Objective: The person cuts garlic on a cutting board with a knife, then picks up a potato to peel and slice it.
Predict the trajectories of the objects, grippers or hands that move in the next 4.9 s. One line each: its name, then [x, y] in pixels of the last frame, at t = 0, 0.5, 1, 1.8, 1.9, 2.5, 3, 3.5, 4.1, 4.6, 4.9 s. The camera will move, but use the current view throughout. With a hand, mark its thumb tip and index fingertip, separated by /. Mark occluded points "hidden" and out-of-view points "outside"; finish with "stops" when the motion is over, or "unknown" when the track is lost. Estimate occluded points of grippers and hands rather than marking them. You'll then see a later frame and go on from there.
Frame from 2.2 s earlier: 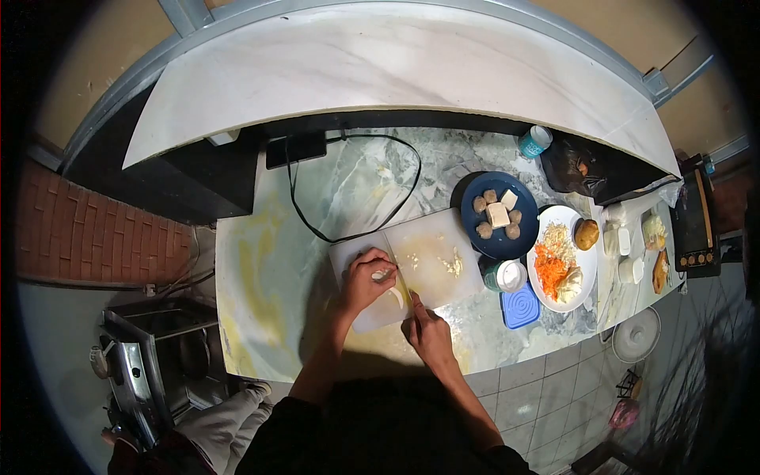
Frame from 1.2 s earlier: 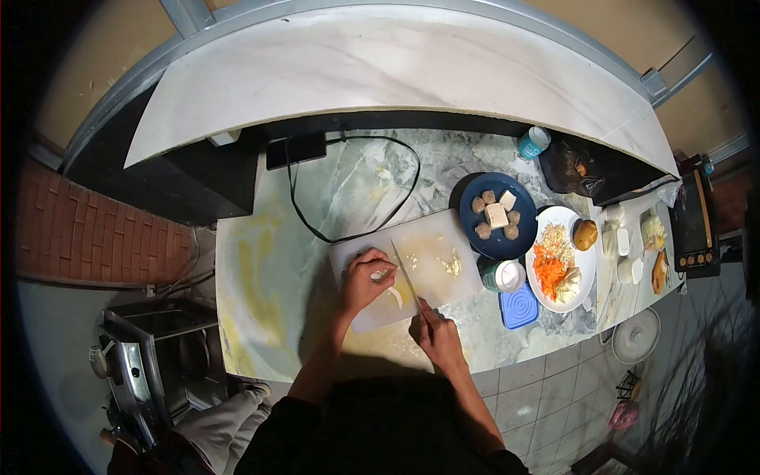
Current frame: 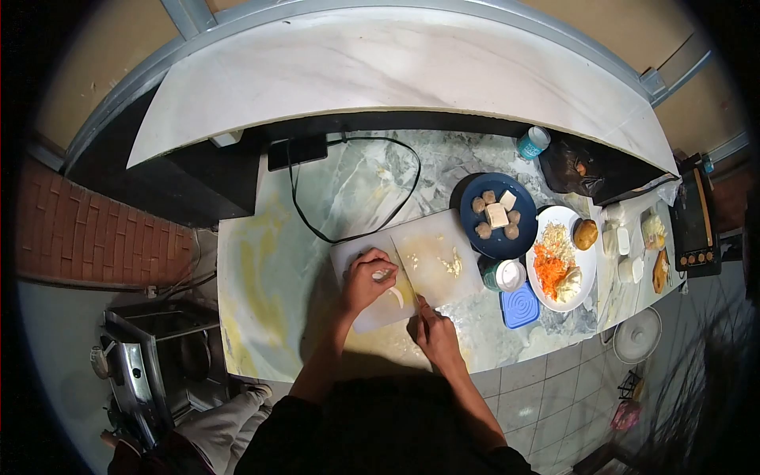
kitchen knife: [413, 289] [414, 287] [414, 291] [431, 290] [429, 291] [431, 292] [432, 293] [435, 290] [464, 334] stops
pale garlic piece: [386, 273] [383, 273] [386, 273] [399, 265] [403, 265] hidden hidden hidden hidden hidden hidden
left hand: [393, 275]/[393, 267] [391, 276]/[392, 266] [392, 278]/[392, 267] [407, 268]/[407, 260] [409, 269]/[409, 259] [410, 267]/[408, 255] [401, 262]/[404, 253] [401, 257]/[406, 245] [408, 262]/[415, 246] [411, 261]/[417, 242] [413, 259]/[415, 238]
right hand: [421, 322]/[420, 294] [423, 318]/[421, 296] [421, 316]/[419, 297] [432, 308]/[431, 292] [431, 310]/[429, 295] [432, 311]/[425, 298] [433, 310]/[431, 294] [434, 314]/[442, 283] [415, 356]/[405, 329] outside outside

